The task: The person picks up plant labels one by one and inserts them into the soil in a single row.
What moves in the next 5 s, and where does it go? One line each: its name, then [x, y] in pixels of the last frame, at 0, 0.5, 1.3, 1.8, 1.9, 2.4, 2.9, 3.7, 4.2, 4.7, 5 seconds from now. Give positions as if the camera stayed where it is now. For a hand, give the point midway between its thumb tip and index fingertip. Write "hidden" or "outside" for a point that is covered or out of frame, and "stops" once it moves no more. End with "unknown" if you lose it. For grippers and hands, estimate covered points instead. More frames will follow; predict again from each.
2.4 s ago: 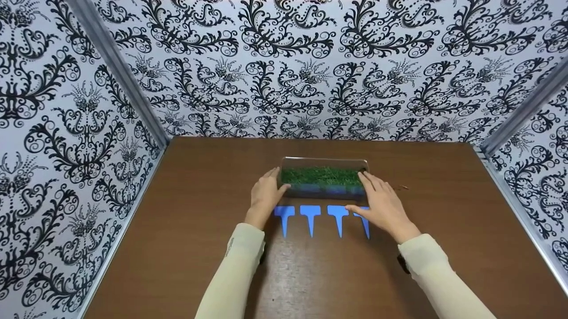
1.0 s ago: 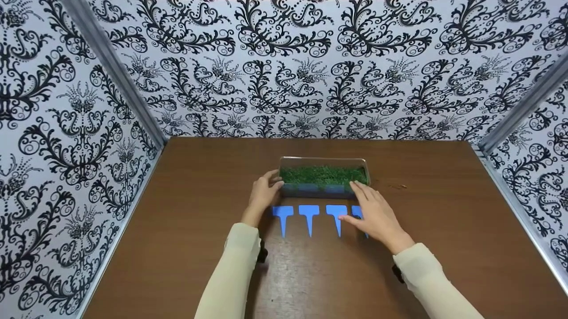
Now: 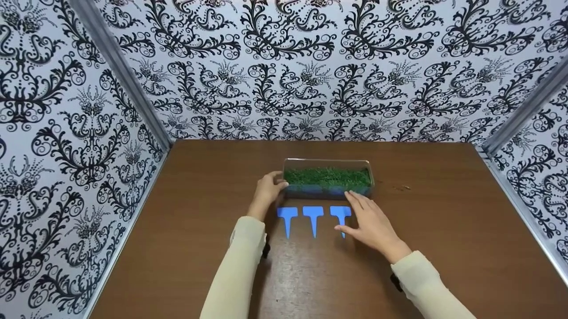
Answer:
right hand: [342, 211] [340, 213] [338, 215] [336, 216] [337, 217] [335, 219] [335, 221] [334, 224] stops

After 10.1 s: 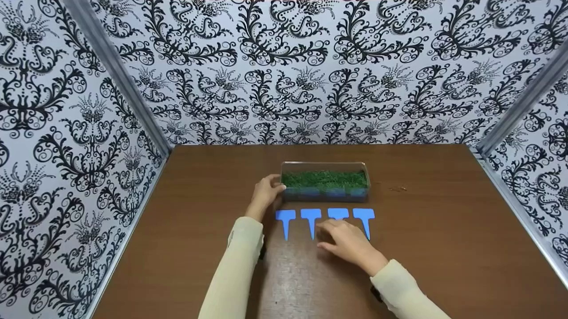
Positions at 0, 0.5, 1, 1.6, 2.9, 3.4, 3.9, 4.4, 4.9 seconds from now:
right hand: [319, 237] [317, 238] [316, 238] [314, 239] [310, 239] [308, 240] [307, 241] stops

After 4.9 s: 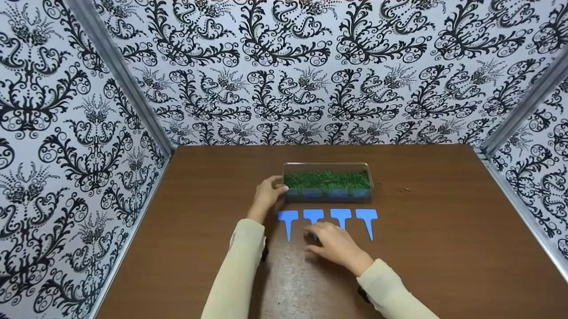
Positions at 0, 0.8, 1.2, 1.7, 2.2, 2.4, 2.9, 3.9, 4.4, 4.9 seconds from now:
right hand: [306, 242] [303, 240] [302, 239] [300, 238] [298, 237] [297, 237] [294, 237] [291, 235] stops

